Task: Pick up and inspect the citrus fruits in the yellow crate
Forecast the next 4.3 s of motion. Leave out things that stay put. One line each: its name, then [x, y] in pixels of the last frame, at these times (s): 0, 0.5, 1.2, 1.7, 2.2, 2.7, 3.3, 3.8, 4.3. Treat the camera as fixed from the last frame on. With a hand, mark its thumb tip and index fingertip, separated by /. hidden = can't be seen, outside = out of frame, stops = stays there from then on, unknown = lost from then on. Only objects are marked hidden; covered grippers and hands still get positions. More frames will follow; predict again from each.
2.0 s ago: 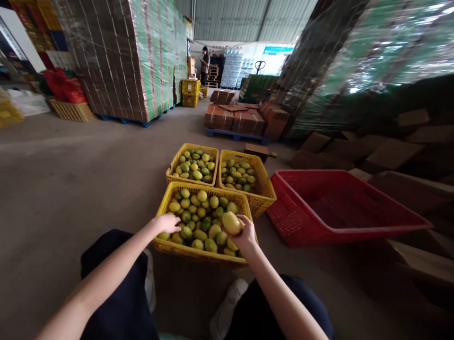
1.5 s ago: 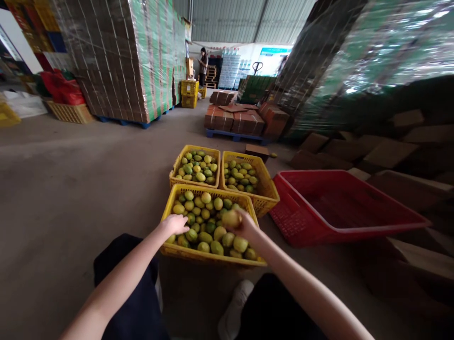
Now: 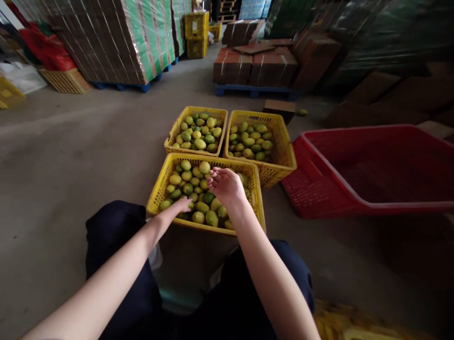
yellow-green oval lemon: hidden hidden [227, 180] [236, 178] [246, 175] [246, 174] [249, 170] [232, 176] [216, 186]
large bumpy yellow lemon: [204, 167] [204, 167] [204, 167] [204, 167] [204, 167] [204, 167] [198, 172] [188, 169] [178, 177]
right hand: [216, 172]/[217, 167] [220, 172]/[221, 168] [231, 166]/[228, 166] [248, 171]/[244, 170] [258, 168]/[257, 167] [259, 168]/[257, 166] [260, 165]/[258, 160] [237, 165]/[232, 166] [222, 178]/[212, 178]

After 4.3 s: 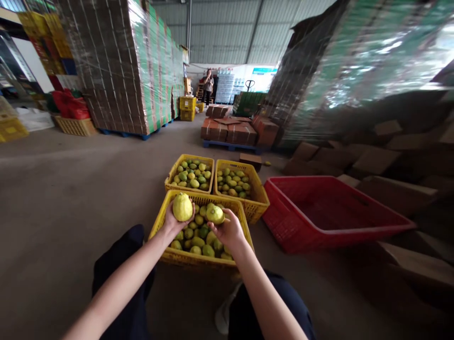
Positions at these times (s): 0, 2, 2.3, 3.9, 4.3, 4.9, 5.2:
yellow-green oval lemon: [215, 213] [214, 206] [210, 205] hidden [210, 215] stops
large bumpy yellow lemon: [182, 208] [196, 208] hidden [189, 209] [193, 211] [192, 217] [191, 218]
left hand: [179, 200]/[186, 194] [192, 194]/[200, 199] unknown
right hand: [219, 207]/[212, 207] [200, 213]/[210, 200] [202, 205]/[209, 202] unknown

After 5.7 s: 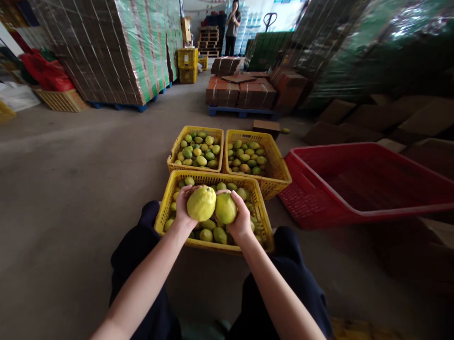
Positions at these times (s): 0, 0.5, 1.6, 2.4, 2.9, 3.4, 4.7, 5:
yellow-green oval lemon: [226, 208] [225, 197] [201, 195] [199, 207] [200, 205] [201, 201] [200, 196] [199, 195]
large bumpy yellow lemon: [201, 203] [205, 198] [227, 210] [223, 214] [223, 210] [221, 206] [219, 204] [220, 200]
left hand: [192, 185]/[195, 186] [196, 187]/[205, 177] [191, 180]/[198, 182] [197, 188]/[208, 201] [196, 186]/[205, 195] [195, 186]/[195, 190] [193, 188]/[194, 187] unknown
right hand: [229, 190]/[219, 197] [230, 187]/[225, 179] [214, 209]/[226, 193] [208, 215]/[218, 198] [210, 210]/[218, 195] [225, 190]/[221, 192] stops

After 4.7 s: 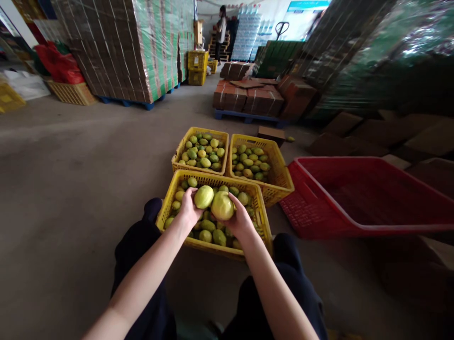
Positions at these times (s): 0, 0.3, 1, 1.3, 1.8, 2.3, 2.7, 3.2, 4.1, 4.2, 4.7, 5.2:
yellow-green oval lemon: [204, 196] [203, 196] [201, 194] [199, 195] [198, 197] [202, 201] [200, 212] [202, 204] [200, 198] [201, 198] [202, 203] [202, 207]
large bumpy yellow lemon: [222, 206] [223, 202] [227, 199] [229, 209] [229, 210] [230, 212] [232, 222] [234, 212] [232, 206] [232, 208] [236, 213] [239, 220]
right hand: [225, 194]/[223, 195] [229, 193]/[222, 193] [233, 189]/[222, 190] [235, 193]/[228, 195] [236, 197]/[230, 195] [231, 195]/[227, 196] [229, 196]/[226, 203] [238, 198]/[231, 196] [237, 195]/[230, 192] [239, 193]/[232, 190] [246, 193]/[239, 191] [249, 198]/[233, 189]

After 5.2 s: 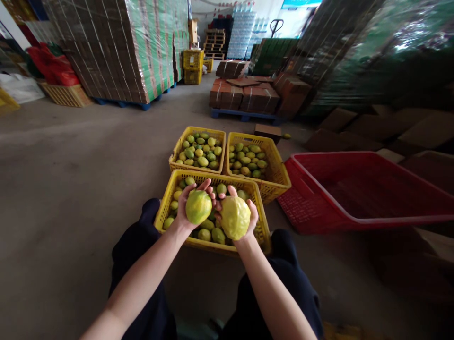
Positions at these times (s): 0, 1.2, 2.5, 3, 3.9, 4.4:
yellow-green oval lemon: [199, 206] [205, 198] [199, 188] [194, 191] [200, 189] [195, 202]
large bumpy yellow lemon: [235, 217] [230, 203] [225, 194] [230, 194] [228, 196] [228, 209]
left hand: [197, 185]/[208, 176] [200, 191]/[205, 185] [194, 185]/[204, 182] [187, 184]/[198, 180] [192, 180]/[201, 173] [196, 188]/[200, 187]
right hand: [244, 195]/[228, 187] [237, 197]/[229, 187] [233, 192]/[225, 189] [239, 188]/[222, 190] [234, 188]/[224, 185] [231, 191]/[225, 192]

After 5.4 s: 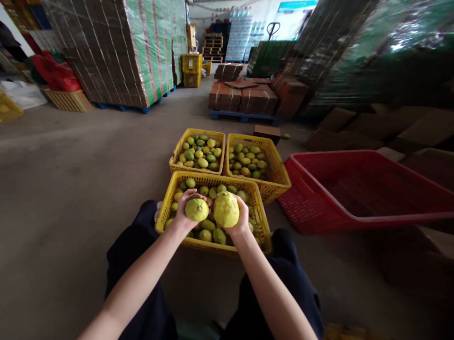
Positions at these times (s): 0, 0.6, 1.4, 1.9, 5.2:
yellow-green oval lemon: [196, 210] [198, 196] [195, 194] [197, 192] hidden
large bumpy yellow lemon: [226, 210] [225, 200] [222, 197] [223, 198] [220, 202]
left hand: [198, 192]/[196, 194] [194, 187]/[199, 185] [191, 188]/[204, 186] [192, 185]/[203, 184] [211, 203]/[206, 208]
right hand: [227, 194]/[222, 195] [229, 190]/[225, 189] [229, 190]/[218, 191] [228, 188]/[218, 189] [218, 191]/[218, 192]

